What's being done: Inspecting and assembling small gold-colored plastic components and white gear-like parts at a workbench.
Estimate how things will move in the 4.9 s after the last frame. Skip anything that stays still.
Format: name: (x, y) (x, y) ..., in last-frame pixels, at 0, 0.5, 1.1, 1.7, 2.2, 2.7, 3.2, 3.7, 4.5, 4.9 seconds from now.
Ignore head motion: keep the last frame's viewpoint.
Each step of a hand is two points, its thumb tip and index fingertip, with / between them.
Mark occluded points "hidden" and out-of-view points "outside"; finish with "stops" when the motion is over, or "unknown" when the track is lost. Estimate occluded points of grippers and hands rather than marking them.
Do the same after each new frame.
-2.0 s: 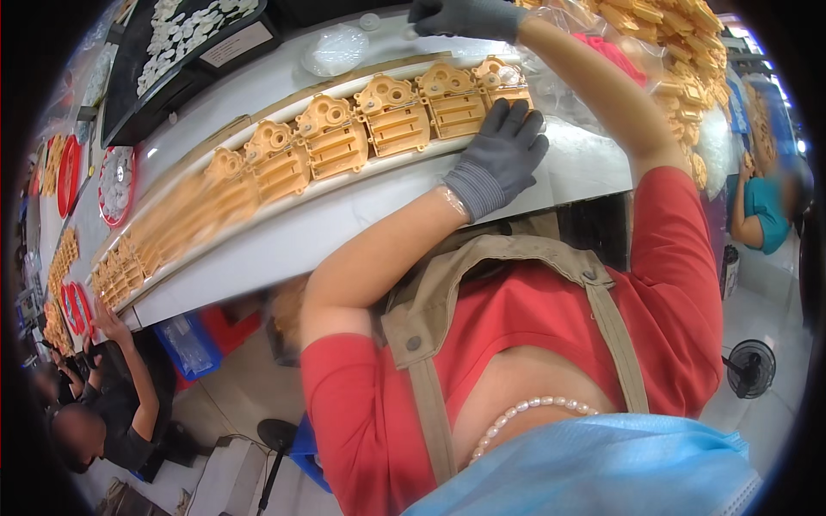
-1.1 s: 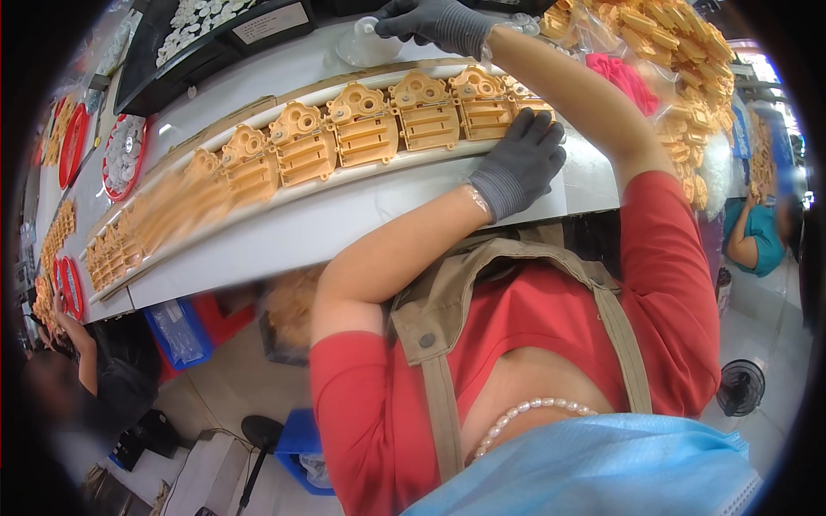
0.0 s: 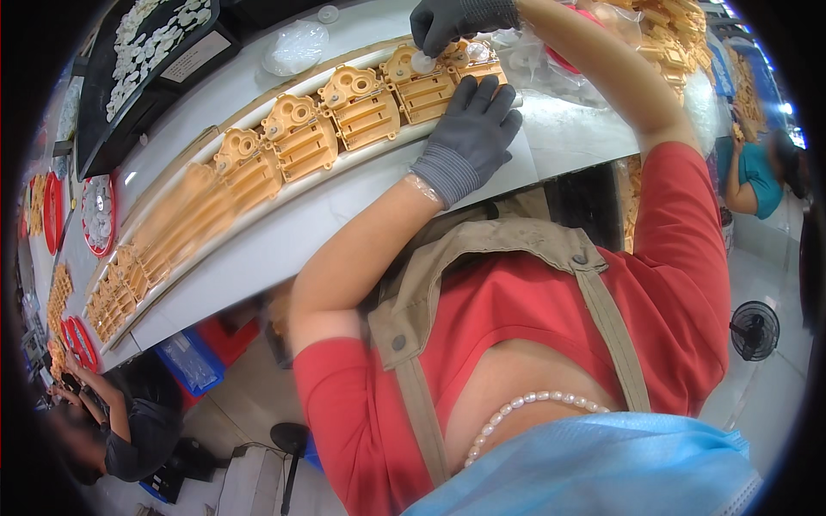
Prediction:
white plastic gear: hidden hidden hidden hidden hidden (302, 33) (341, 49) (369, 80) stops
left hand: (504, 151)/(510, 113) (506, 151)/(513, 114) (513, 141)/(521, 109) (469, 130)/(474, 97) (470, 129)/(472, 96) (469, 129)/(471, 97) (466, 135)/(468, 102) stops
right hand: (426, 56)/(426, 51) (439, 56)/(429, 44) outside outside (329, 14)/(337, 9) (312, 27)/(318, 27) (353, 35)/(350, 38) (362, 66)/(370, 70) outside (357, 40)/(353, 34)

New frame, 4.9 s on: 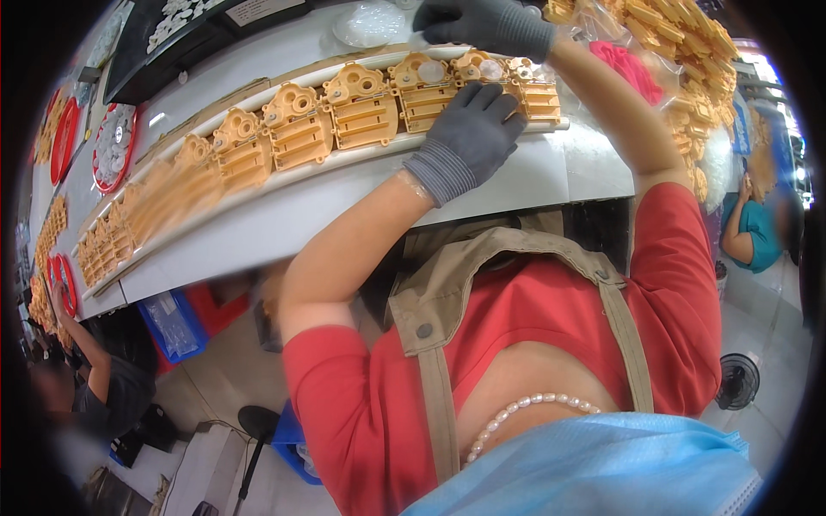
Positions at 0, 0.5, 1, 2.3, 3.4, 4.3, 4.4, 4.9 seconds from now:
left hand: (509, 142)/(519, 114) (512, 141)/(521, 115) (511, 141)/(519, 114) (512, 142)/(521, 115) (431, 123)/(419, 83) (404, 113)/(404, 94) (404, 113)/(404, 94) (355, 147)/(350, 126)
right hand: (432, 32)/(428, 25) (416, 10)/(418, 9) (386, 11)/(387, 5) (371, 73)/(374, 71) (494, 10)/(488, 1) (392, 18)/(400, 14) (387, 15)/(394, 13) outside/(361, 1)

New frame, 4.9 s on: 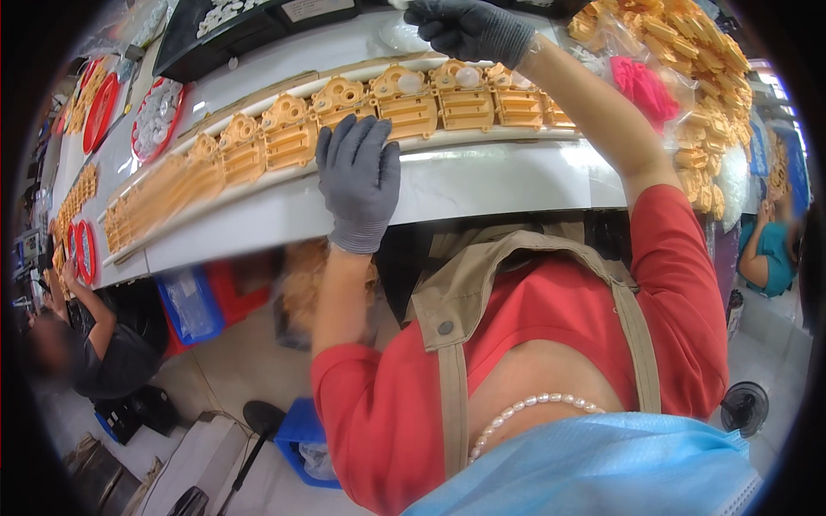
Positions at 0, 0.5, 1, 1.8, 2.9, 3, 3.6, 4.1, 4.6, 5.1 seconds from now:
white plastic gear: (399, 3) (346, 94) stops
white plastic gear: hidden hidden hidden hidden hidden hidden hidden (396, 1) (289, 111) (296, 109)
left hand: (393, 143)/(390, 122) (381, 147)/(378, 127) (381, 147)/(375, 126) (331, 98)/(318, 86) (346, 93)/(340, 81) (350, 99)/(342, 85) (363, 155)/(363, 145) (347, 158)/(333, 139) (351, 156)/(321, 133) (359, 152)/(328, 126)
right hand: (411, 2)/(402, 11) (349, 87)/(352, 81) (436, 16)/(442, 23) (568, 42)/(565, 40) (439, 10)/(445, 10) (437, 10)/(442, 10) (415, 20)/(416, 16) (404, 1)/(404, 10) (297, 100)/(301, 94) (320, 46)/(325, 44)

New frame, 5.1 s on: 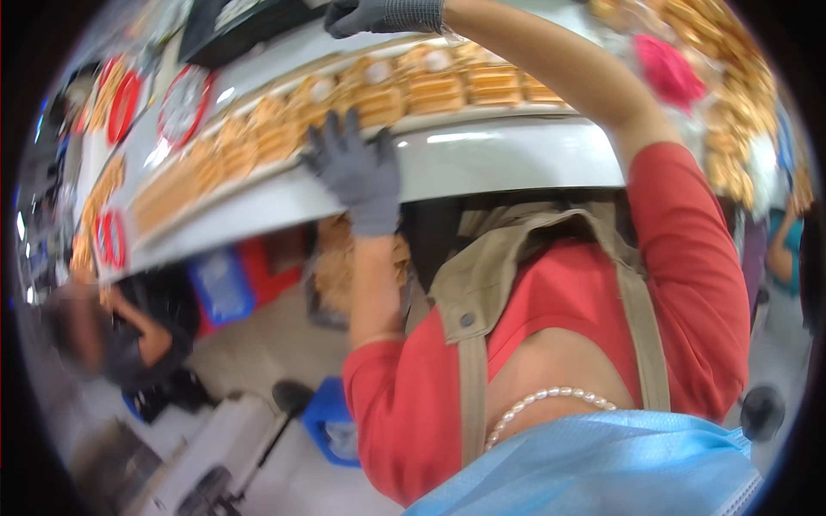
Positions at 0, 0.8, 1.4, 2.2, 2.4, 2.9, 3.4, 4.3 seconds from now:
left hand: (382, 132)/(349, 109) (348, 130)/(310, 120) (329, 112)/(292, 104) (326, 107)/(290, 94) (326, 102)/(290, 86) (318, 102)/(293, 92) (324, 94)/(287, 76) (317, 135)/(319, 110)
right hand: (336, 33)/(340, 31) (594, 35)/(579, 24) (599, 40)/(582, 24) (594, 35)/(582, 22) (592, 30)/(582, 20) (593, 37)/(588, 28) (600, 36)/(594, 27) (593, 21)/(590, 17)

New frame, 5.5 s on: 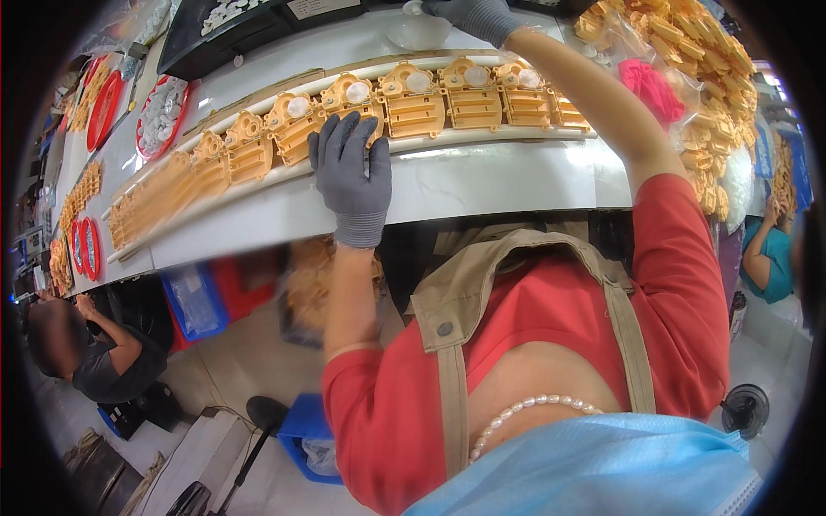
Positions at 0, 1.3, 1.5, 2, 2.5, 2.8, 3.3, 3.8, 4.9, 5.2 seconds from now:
white plastic gear: (413, 8) (250, 117) (256, 121) (251, 128) stops
left hand: (376, 138)/(370, 121) (338, 155)/(315, 132) (335, 155)/(313, 134) (331, 153)/(311, 133) (317, 155)/(278, 141) (292, 163)/(262, 152) (274, 169)/(252, 164) (292, 157)/(268, 149) (303, 161)/(276, 151) (316, 166)/(281, 153)
right hand: (420, 5)/outside (260, 100)/(270, 90) (264, 106)/(276, 91) (256, 110)/(249, 105) (310, 46)/(308, 38) outside (591, 51)/(584, 46) (589, 70)/(584, 59) (625, 94)/(632, 84) (627, 103)/(633, 97)

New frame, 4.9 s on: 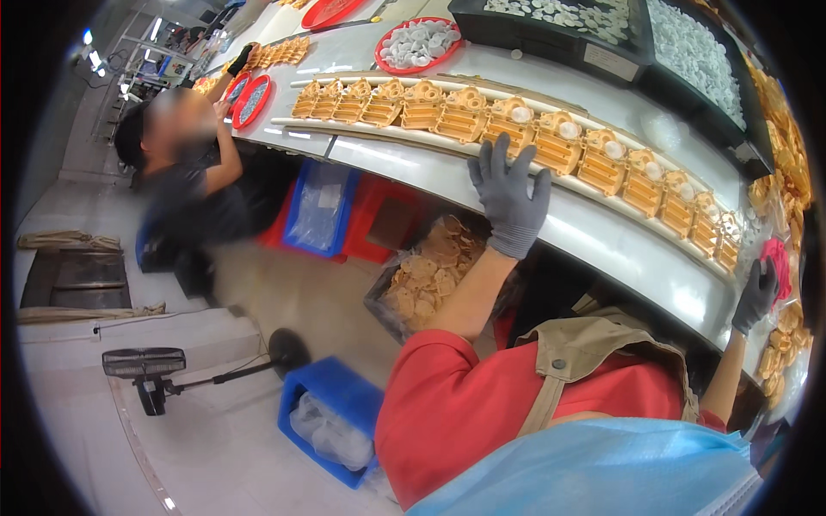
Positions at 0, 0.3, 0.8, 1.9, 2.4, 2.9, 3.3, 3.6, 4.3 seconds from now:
left hand: (538, 170)/(527, 148) (544, 181)/(525, 152) (511, 161)/(493, 142) (510, 167)/(499, 147) (512, 169)/(503, 149) (512, 169)/(503, 149) (511, 169)/(503, 149) (514, 170)/(504, 151) (530, 175)/(515, 153)
right hand: (757, 260)/(765, 254) (755, 269)/(761, 266) (740, 258)/(747, 246) (688, 143)/(689, 140) (682, 135)/(683, 130) (676, 137)/(681, 141) (670, 137)/(670, 132) (673, 116)/(672, 118) (471, 96)/(476, 91)

